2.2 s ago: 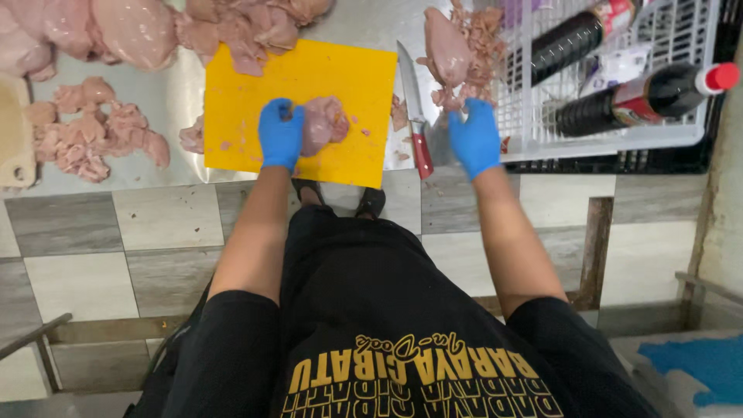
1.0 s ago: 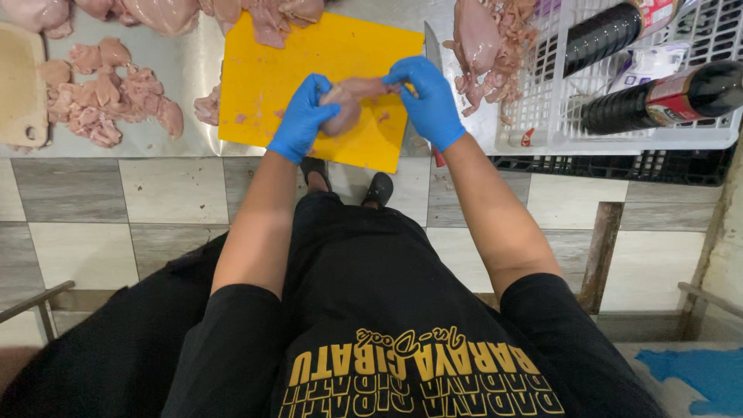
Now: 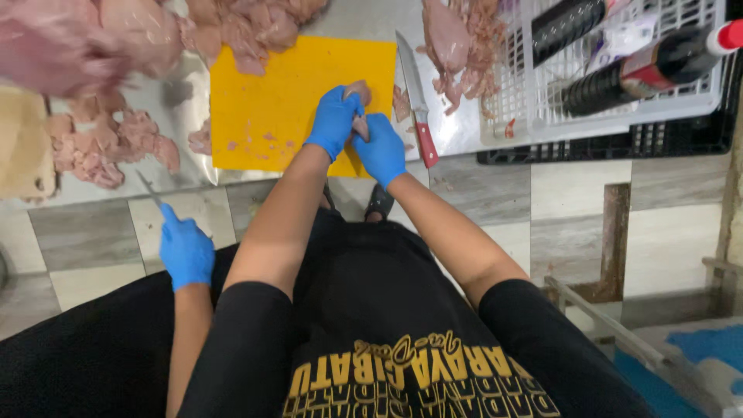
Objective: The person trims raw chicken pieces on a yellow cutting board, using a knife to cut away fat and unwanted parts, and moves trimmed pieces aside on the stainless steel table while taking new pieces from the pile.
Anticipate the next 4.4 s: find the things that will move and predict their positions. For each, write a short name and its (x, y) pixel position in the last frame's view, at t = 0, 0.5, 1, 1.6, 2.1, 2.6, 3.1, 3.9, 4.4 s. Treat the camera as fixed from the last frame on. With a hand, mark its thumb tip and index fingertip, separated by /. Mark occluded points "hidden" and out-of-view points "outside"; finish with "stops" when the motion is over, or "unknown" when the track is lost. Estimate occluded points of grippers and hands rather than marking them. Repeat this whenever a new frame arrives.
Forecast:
red-handled knife: (416, 99) (416, 99) (416, 99) (416, 99) (416, 99) (416, 99) (416, 99) (395, 75) (397, 88)
pink chicken breast: (361, 123) (358, 112) (370, 126) (359, 160) (384, 186) (405, 157) (383, 140) (324, 92) (324, 92)
thin chicken strip: (358, 92) (334, 52) (355, 72) (355, 95) (339, 96) hidden hidden hidden hidden
left hand: (360, 95)/(362, 100) (335, 40)/(338, 47) (341, 44)/(350, 56) (341, 74)/(343, 87) (344, 93)/(335, 74) unknown
right hand: (355, 134)/(363, 120) (357, 125)/(364, 119) (366, 132)/(368, 132) (357, 165)/(358, 165) (377, 183)/(385, 196) (406, 157)/(408, 163) (402, 116)/(403, 121) (391, 90)/(403, 97) (423, 132)/(427, 126)

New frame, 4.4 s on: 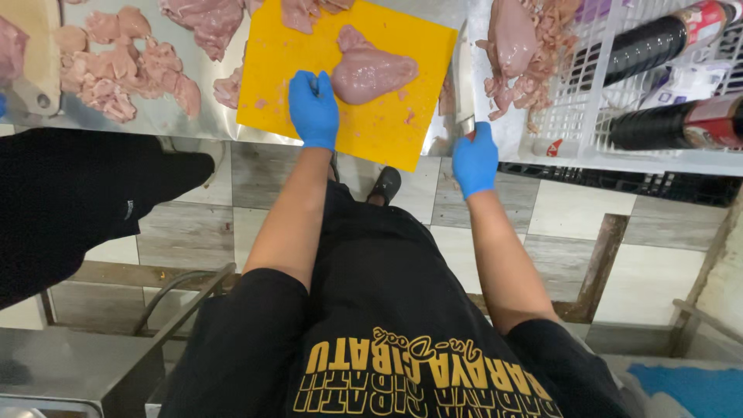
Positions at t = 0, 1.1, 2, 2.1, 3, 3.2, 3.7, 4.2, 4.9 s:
red-handled knife: (466, 91) (365, 92) (397, 90) (388, 86) (339, 65) (369, 126) (404, 116) (390, 81) (394, 81)
pink chicken breast: (371, 70) (380, 63) (376, 65) (376, 65) (380, 69) (378, 73) (371, 74) (381, 59) (387, 55)
small chicken slice: hidden hidden hidden hidden hidden hidden (313, 71) (295, 73) (295, 73)
left hand: (323, 71)/(315, 84) (354, 74)/(347, 83) (280, 39)/(281, 56) (320, 52)/(318, 64) (350, 77)/(345, 81) (346, 73)/(340, 81) (315, 66)/(316, 64) (363, 71)/(356, 77) (370, 72)/(362, 79)
right hand: (463, 133)/(468, 127) (391, 143)/(401, 133) (425, 145)/(431, 138) (418, 135)/(427, 129) (370, 119)/(384, 122) (384, 156)/(400, 154) (424, 150)/(437, 144) (420, 111)/(434, 108) (415, 113)/(429, 106)

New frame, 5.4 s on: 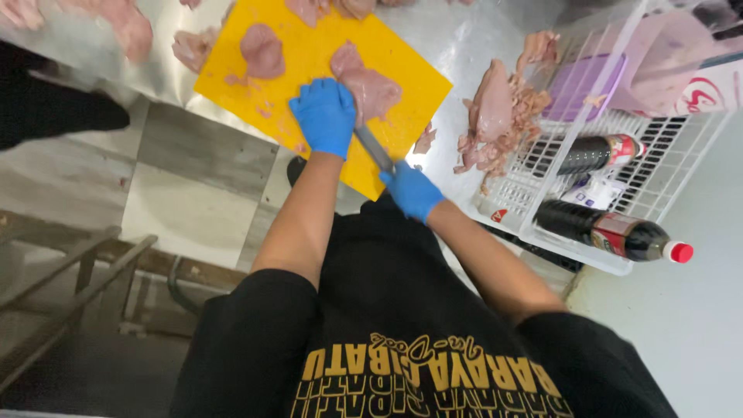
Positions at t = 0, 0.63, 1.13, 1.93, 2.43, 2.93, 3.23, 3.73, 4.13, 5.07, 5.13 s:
red-handled knife: (371, 145) (387, 120) (374, 144) (413, 172) (431, 175) (378, 162) (380, 120) (369, 125) (360, 196) (419, 185) (402, 182)
pink chicken breast: (368, 87) (356, 85) (356, 85) (369, 96) (389, 129) (387, 125) (393, 129) (389, 127) (384, 130) (385, 135) (380, 138)
small chicken slice: hidden (309, 101) (266, 47) hidden hidden hidden hidden hidden hidden hidden hidden
left hand: (343, 88)/(334, 94) (306, 101)/(306, 104) (269, 47)/(261, 34) (374, 104)/(375, 80) (364, 101)/(356, 110) (363, 109)/(354, 110) (365, 119)/(357, 118) (364, 122)/(359, 120) (371, 116)/(361, 105) (382, 149)/(367, 136) (380, 149)/(369, 135)
right hand: (385, 176)/(398, 176) (386, 191)/(400, 170) (374, 192)/(384, 186) (408, 214)/(414, 209) (418, 218)/(422, 212) (370, 204)/(372, 211) (364, 161)/(372, 162) (355, 167)/(366, 168) (362, 230)/(371, 230) (408, 227)/(413, 230) (396, 225)/(403, 228)

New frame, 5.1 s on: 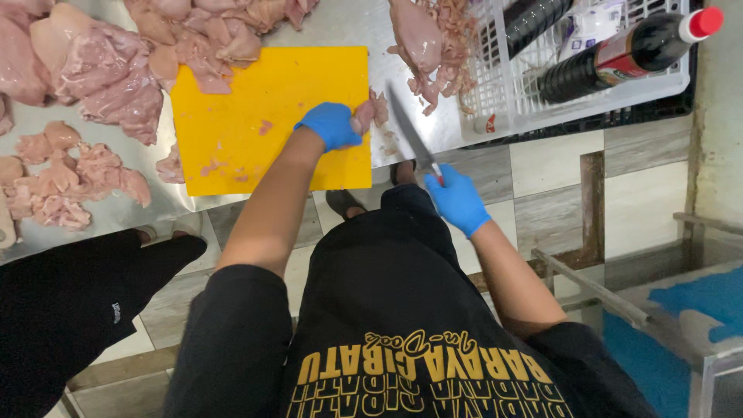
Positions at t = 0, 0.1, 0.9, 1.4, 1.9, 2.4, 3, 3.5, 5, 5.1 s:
red-handled knife: (412, 136) (396, 145) (413, 101) (361, 136) (345, 115) (337, 113) (390, 202) (404, 143) (331, 116) (337, 132)
pink chicken breast: (361, 116) (358, 122) (347, 99) (353, 94) (356, 99) (354, 101) (347, 105) (352, 93) (346, 108) (346, 112)
left hand: (363, 129)/(348, 128) (361, 131)/(348, 126) (327, 110)/(322, 99) (325, 101)/(318, 109) (328, 105)/(324, 114) (328, 112)/(323, 117) (312, 118)/(307, 115) (351, 96)/(334, 87) (322, 118)/(317, 126) (322, 118)/(317, 126)
right hand: (426, 178)/(436, 178) (415, 183)/(426, 182) (418, 153)/(427, 163) (374, 178)/(384, 179) (354, 159)/(366, 154) (341, 159)/(356, 156) (413, 228)/(424, 231) (423, 180)/(432, 184) (344, 159)/(354, 158) (348, 173)/(359, 169)

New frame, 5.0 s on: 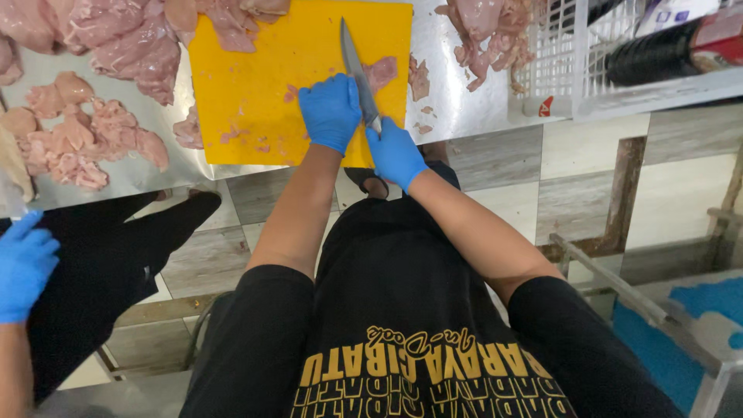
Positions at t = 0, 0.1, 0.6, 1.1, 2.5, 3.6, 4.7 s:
red-handled knife: (361, 81) (366, 100) (368, 108) (429, 175) (491, 153) (468, 133) (346, 58)
large pale chicken breast: outside outside outside outside outside outside (357, 88)
left hand: (352, 84)/(345, 93) (352, 84)/(345, 93) (351, 83)/(344, 92) (337, 94)/(331, 89) outside outside (351, 83)/(337, 63)
right hand: (371, 132)/(382, 130) (375, 148)/(387, 143) (382, 154)/(394, 145) (447, 207)/(458, 208) (504, 188)/(506, 196) (474, 171)/(471, 174) (377, 119)/(388, 109)

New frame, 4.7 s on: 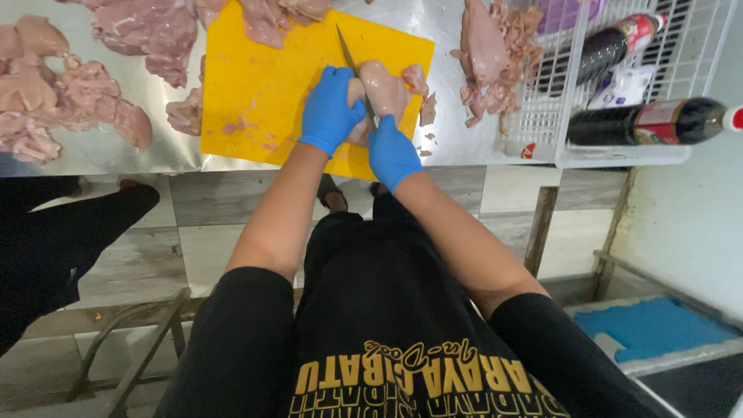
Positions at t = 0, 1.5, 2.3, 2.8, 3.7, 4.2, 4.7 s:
red-handled knife: (356, 77) (449, 78) (390, 132) (432, 131) (394, 143) (367, 112) (351, 117)
large pale chicken breast: (358, 107) (349, 117) (379, 97) (393, 99) (377, 101) stops
pale chicken breast half: (385, 89) (460, 43) (463, 58) stops
left hand: (360, 101)/(350, 80) (343, 113)/(340, 104) (341, 137)/(331, 140) (387, 100)/(383, 73) (340, 101)/(332, 112) (347, 109)/(339, 117) (345, 112)/(336, 120)
right hand: (376, 139)/(387, 131) (451, 119)/(462, 117) (414, 175)/(420, 164) (433, 174)/(426, 176) (404, 186)/(405, 186) (378, 161)/(384, 157) (365, 166)/(374, 161)

